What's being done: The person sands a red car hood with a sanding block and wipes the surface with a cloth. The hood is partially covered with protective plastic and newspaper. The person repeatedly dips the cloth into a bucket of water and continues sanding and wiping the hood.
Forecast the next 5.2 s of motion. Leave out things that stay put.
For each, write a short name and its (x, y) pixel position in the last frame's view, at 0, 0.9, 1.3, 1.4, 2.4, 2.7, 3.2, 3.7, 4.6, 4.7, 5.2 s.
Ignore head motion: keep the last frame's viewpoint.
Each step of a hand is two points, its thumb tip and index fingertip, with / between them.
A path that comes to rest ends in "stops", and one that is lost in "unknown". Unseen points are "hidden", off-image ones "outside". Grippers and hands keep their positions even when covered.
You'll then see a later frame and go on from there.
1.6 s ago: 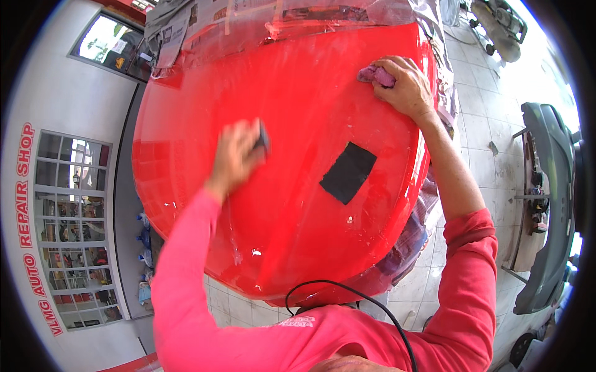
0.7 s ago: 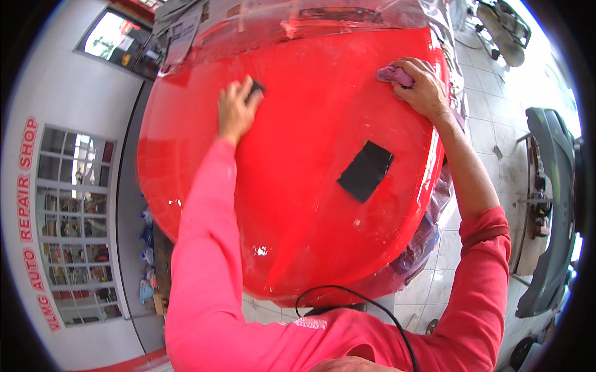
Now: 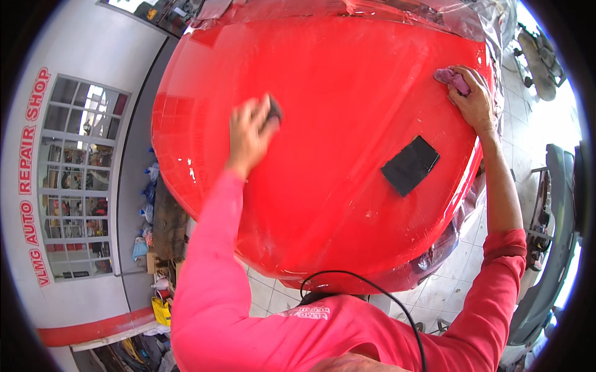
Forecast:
pink cloth: (452, 79) (446, 81) (443, 77) (441, 77) (294, 108) (248, 195) (258, 190) (247, 128) (183, 191) (184, 190) (201, 184)
dark sanding block: (271, 113) (291, 167) (306, 135) (303, 188) (250, 256) (249, 244) (318, 204) (307, 145) (370, 85) (368, 87) (349, 100)
black sandpaper sheet with yellow backing: (273, 113) (293, 168) (308, 134) (305, 188) (251, 255) (249, 244) (315, 201) (304, 142) (363, 80) (363, 81) (346, 97)
left hand: (277, 124)/(266, 102) (293, 179)/(290, 148) (310, 151)/(303, 120) (308, 193)/(303, 161) (263, 265)/(245, 249) (266, 252)/(262, 238) (266, 197)/(261, 167) (268, 126)/(260, 126) (186, 188)/(182, 189) (188, 186)/(183, 187) (208, 181)/(195, 172)
right hand: (451, 86)/(451, 66) (446, 88)/(448, 69) (447, 84)/(448, 66) (446, 84)/(447, 65) (284, 140)/(283, 102) (260, 290)/(228, 222) (315, 232)/(319, 181) (302, 170)/(309, 140) (359, 112)/(369, 73) (356, 114)/(364, 71) (346, 87)/(338, 81)

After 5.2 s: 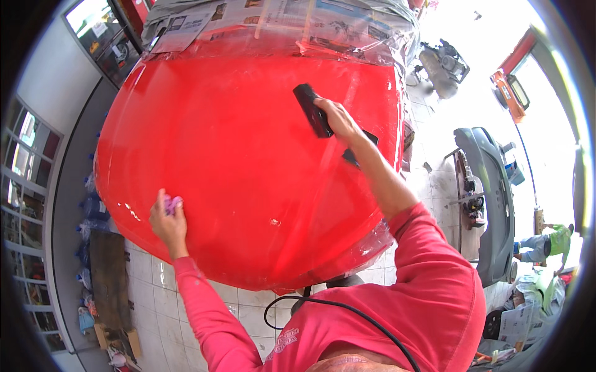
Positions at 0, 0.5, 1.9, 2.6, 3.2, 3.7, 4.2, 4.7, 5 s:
pink cloth: (171, 204) (209, 182) (186, 205) (202, 185) (146, 195) (144, 195) (142, 199) stops
dark sanding block: (315, 112) (303, 128) (308, 108) (284, 63) (266, 57) (252, 61) (257, 99) (297, 134) (287, 76)
black sandpaper sheet with yellow backing: (312, 110) (299, 126) (306, 109) (282, 64) (264, 57) (250, 61) (256, 99) (296, 134) (285, 76)
left hand: (177, 201)/(163, 191) (204, 176)/(185, 166) (155, 207)/(151, 192) (216, 188)/(204, 177) (152, 196)/(142, 187) (151, 196)/(141, 187) (151, 197)/(140, 189) stops
right hand: (315, 101)/(304, 100) (297, 141)/(303, 117) (312, 113)/(310, 92) (282, 69)/(286, 57) (267, 69)/(267, 57) (251, 72)/(255, 59) (266, 108)/(264, 91) (302, 136)/(296, 115) (291, 90)/(291, 73)

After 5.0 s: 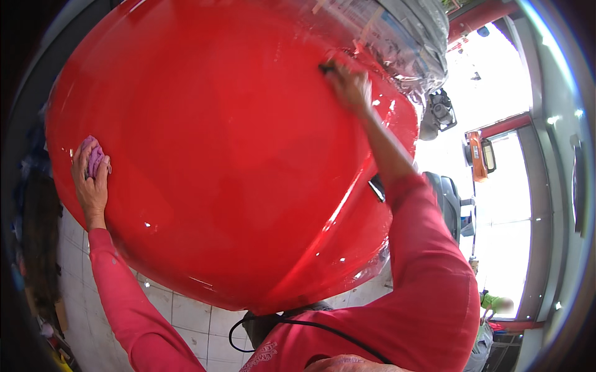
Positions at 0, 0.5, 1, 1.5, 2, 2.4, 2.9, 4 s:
pink cloth: (93, 157) (93, 157) (91, 155) (93, 152) (107, 147) (89, 157) (90, 153) (100, 184)
dark sanding block: (328, 68) (332, 55) (387, 87) (382, 87) (360, 106) (285, 147) (192, 222) (232, 245)
black sandpaper sheet with yellow backing: (326, 67) (330, 54) (386, 85) (380, 85) (358, 105) (282, 146) (189, 221) (232, 245)
left hand: (101, 157)/(92, 142) (102, 157)/(94, 141) (97, 158)/(90, 143) (100, 154)/(93, 138) (108, 146)/(100, 131) (101, 152)/(92, 138) (103, 150)/(91, 135) (238, 250)/(248, 230)
right hand: (326, 85)/(332, 67) (332, 70)/(342, 58) (380, 93)/(389, 91) (374, 95)/(384, 91) (344, 115)/(358, 102) (287, 164)/(295, 134) (198, 234)/(192, 202) (332, 219)/(352, 207)

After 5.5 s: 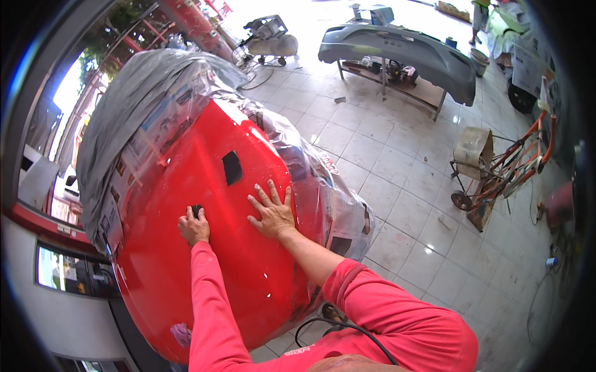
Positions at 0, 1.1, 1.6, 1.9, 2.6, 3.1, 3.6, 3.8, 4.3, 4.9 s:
dark sanding block: (197, 212) (150, 219) (158, 231) (182, 243) (195, 247) (189, 206) (177, 180) (220, 242) (184, 171) (199, 155)
black sandpaper sheet with yellow backing: (197, 211) (150, 218) (159, 231) (182, 242) (196, 246) (190, 205) (178, 179) (222, 242) (184, 170) (200, 154)
left hand: (202, 213)/(189, 211) (159, 219)/(152, 216) (159, 236)/(152, 230) (185, 250)/(173, 239) (203, 252)/(191, 238) (192, 213)/(181, 202) (182, 184)/(173, 176) (225, 249)/(213, 232) (190, 176)/(182, 169) (205, 163)/(197, 154)
right hand: (248, 219)/(250, 196) (246, 186)/(258, 151) (258, 179)/(268, 146) (264, 176)/(275, 142) (260, 178)/(273, 146) (256, 181)/(269, 148) (247, 185)/(257, 151) (252, 180)/(263, 148) (247, 184)/(258, 151) (242, 188)/(254, 154)

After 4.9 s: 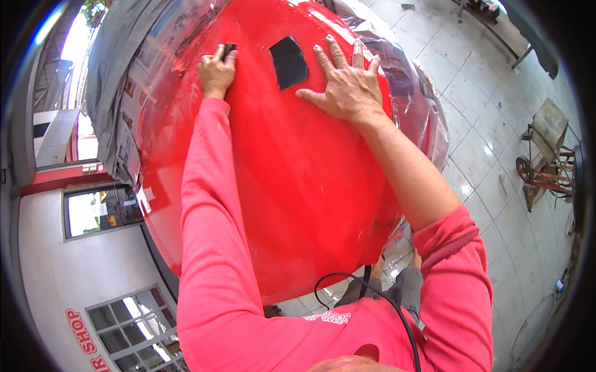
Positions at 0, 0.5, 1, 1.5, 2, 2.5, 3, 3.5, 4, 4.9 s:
dark sanding block: (228, 51) (225, 81) (266, 212) (272, 268) (225, 173) (256, 274) (238, 273) (163, 242) (180, 127) (172, 236)
black sandpaper sheet with yellow backing: (229, 50) (226, 80) (268, 212) (273, 268) (226, 172) (263, 265) (267, 261) (326, 165) (330, 183) (337, 161)
left hand: (236, 61)/(225, 51) (236, 91)/(229, 76) (266, 215)/(248, 197) (280, 261)/(261, 247) (237, 181)/(219, 167) (277, 279)/(241, 268) (237, 282)/(235, 260) (165, 243)/(164, 242) (179, 132)/(182, 133) (176, 234)/(177, 235)
right hand: (297, 95)/(317, 46) (295, 93)/(314, 45) (313, 81)/(335, 36) (322, 77)/(339, 30) (331, 71)/(347, 22) (270, 259)/(270, 248) (274, 255)/(268, 250) (344, 162)/(342, 138) (345, 179)/(343, 155) (357, 163)/(356, 139)

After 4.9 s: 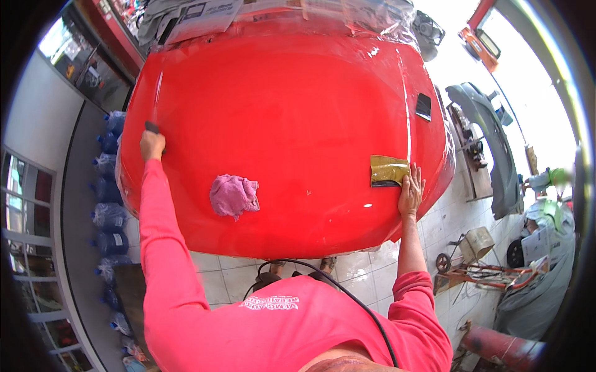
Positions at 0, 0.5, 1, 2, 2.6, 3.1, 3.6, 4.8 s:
dark sanding block: (152, 129) (357, 87) (291, 81) (172, 136) (171, 153) (274, 273) (212, 252) (182, 222)
black sandpaper sheet with yellow backing: (389, 171) (378, 171) (400, 277) (346, 360) (338, 334) (287, 278) (215, 259) (183, 218)
left hand: (159, 132)/(157, 133) (356, 94)/(348, 93) (311, 102)/(308, 104) (175, 137)/(178, 142) (181, 161)/(177, 153) (270, 285)/(280, 261) (199, 257)/(221, 242) (168, 219)/(193, 217)
right hand: (408, 178)/(408, 166) (398, 178)/(395, 169) (408, 293)/(409, 290) (357, 365)/(354, 362) (346, 337)/(342, 334) (290, 272)/(283, 267) (224, 267)/(219, 253) (172, 232)/(189, 211)

